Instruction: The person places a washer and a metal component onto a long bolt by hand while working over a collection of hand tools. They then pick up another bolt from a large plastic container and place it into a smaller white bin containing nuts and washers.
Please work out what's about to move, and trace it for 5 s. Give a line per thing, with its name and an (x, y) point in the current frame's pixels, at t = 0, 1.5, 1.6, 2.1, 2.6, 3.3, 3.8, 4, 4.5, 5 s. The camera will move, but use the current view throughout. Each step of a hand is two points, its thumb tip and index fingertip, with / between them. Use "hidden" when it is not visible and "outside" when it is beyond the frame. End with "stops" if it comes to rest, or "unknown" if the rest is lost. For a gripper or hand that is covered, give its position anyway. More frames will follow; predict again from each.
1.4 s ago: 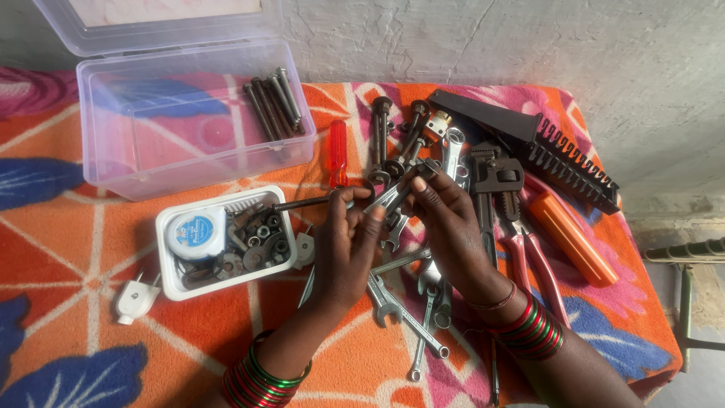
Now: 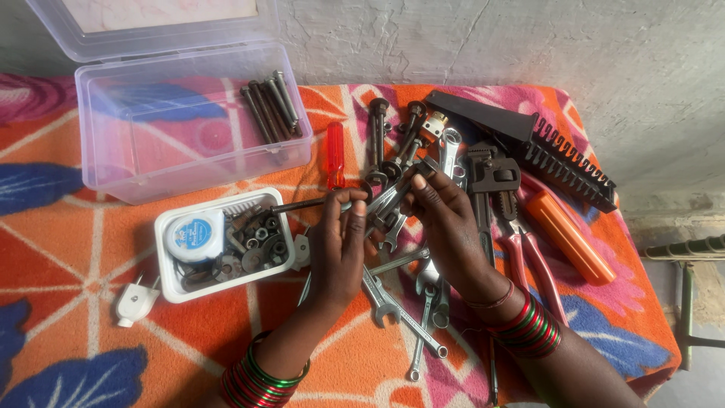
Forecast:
long dark bolt with washer: (401, 195) (403, 192) (403, 191) (409, 187) stops
left hand: (364, 204)/(369, 197) (360, 204)/(367, 199) (367, 205)/(367, 199) (366, 205)/(370, 199) (365, 205)/(368, 199) (399, 227)/(378, 202) (381, 211)/(376, 200) (401, 229)/(381, 203) (392, 223)/(377, 201) (387, 218)/(376, 202)
right hand: (418, 178)/(404, 184) (425, 175)/(409, 178) (426, 172)/(409, 180) (434, 168)/(419, 179) (434, 167)/(421, 180) (435, 167)/(420, 177) (433, 168)/(419, 175) (435, 167)/(421, 175) stops

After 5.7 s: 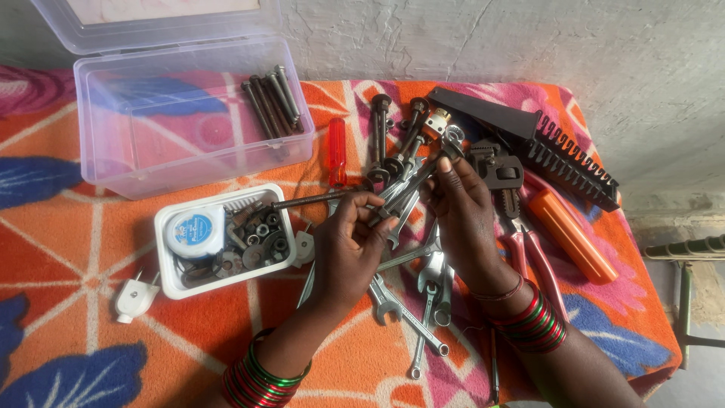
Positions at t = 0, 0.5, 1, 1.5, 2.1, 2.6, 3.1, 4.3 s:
small dark hex nut: (383, 213) (384, 215) hidden hidden hidden hidden (396, 221) (400, 217)
left hand: (393, 218)/(384, 207) (397, 222)/(382, 203) (377, 208)/(380, 213) (375, 209)/(367, 194) (387, 216)/(384, 224) (399, 224)/(388, 211) (401, 225)/(390, 208) (409, 225)/(396, 212)
right hand: (447, 161)/(429, 166) (445, 162)/(427, 165) (448, 159)/(433, 167) (454, 159)/(433, 158) (460, 156)/(437, 157) (459, 159)/(438, 155) (460, 157)/(439, 155) (468, 154)/(446, 154)

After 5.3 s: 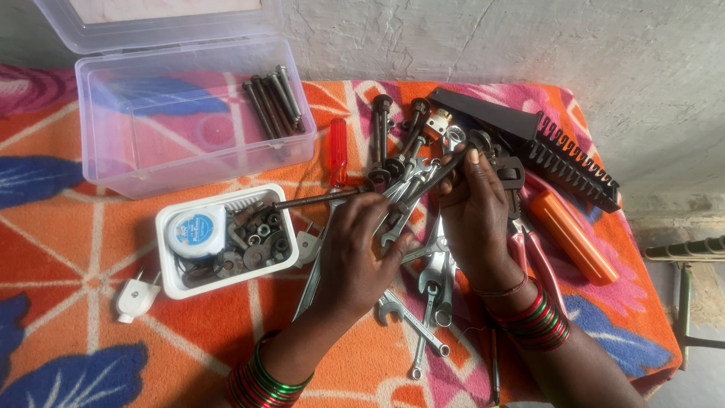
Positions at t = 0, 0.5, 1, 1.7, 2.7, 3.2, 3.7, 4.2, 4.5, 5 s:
small dark hex nut: (401, 209) (402, 208) (401, 209) (400, 210) (394, 220) (393, 216) (391, 220) (389, 225) stops
left hand: (409, 233)/(389, 205) (403, 227)/(381, 192) (408, 234)/(389, 200) (400, 229)/(377, 201) (403, 230)/(389, 208) (393, 219)/(381, 192) (392, 221)/(385, 218) (405, 225)/(386, 210) (389, 216)/(385, 211) (403, 227)/(383, 210)
right hand: (479, 154)/(456, 152) (479, 153)/(456, 151) (478, 157)/(459, 152) (481, 154)/(460, 151) (469, 157)/(449, 154) (470, 155)/(449, 154) (462, 159)/(442, 154) stops

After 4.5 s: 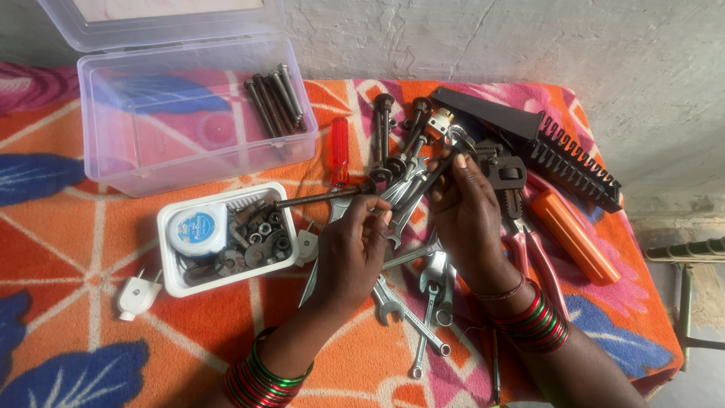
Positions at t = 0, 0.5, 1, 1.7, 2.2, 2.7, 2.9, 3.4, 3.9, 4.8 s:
left hand: (392, 216)/(387, 210) (405, 227)/(385, 209) (401, 221)/(381, 203) (404, 226)/(384, 205) (392, 215)/(385, 203) (386, 217)/(389, 210) (400, 220)/(387, 206) (385, 222)/(389, 210) (400, 227)/(390, 211) (396, 224)/(391, 210)

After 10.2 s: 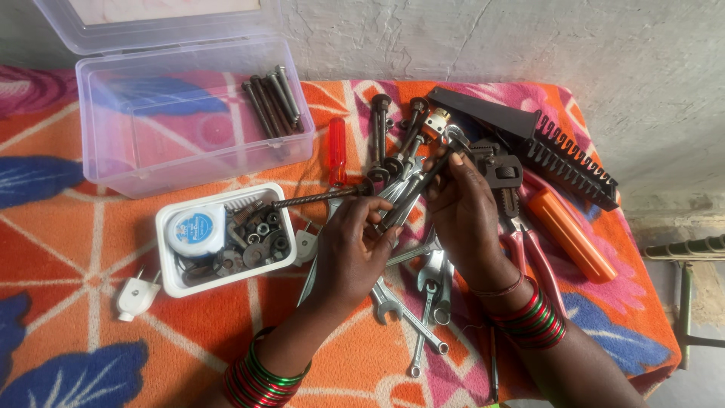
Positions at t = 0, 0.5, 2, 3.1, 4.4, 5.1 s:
long dark bolt with washer: (427, 179) (428, 178) (424, 179) (422, 177) (421, 171) (408, 179)
small dark hex nut: (379, 230) hidden (250, 195) hidden hidden hidden
left hand: (399, 228)/(387, 206) (394, 220)/(392, 212) (230, 196)/(241, 180) (401, 300)/(401, 287) (419, 206)/(408, 174) (400, 195)/(399, 205)
right hand: (460, 158)/(440, 154) (461, 158)/(440, 155) (455, 159)/(436, 158) (448, 161)/(430, 158) (447, 164)/(427, 165) (439, 166)/(406, 163)

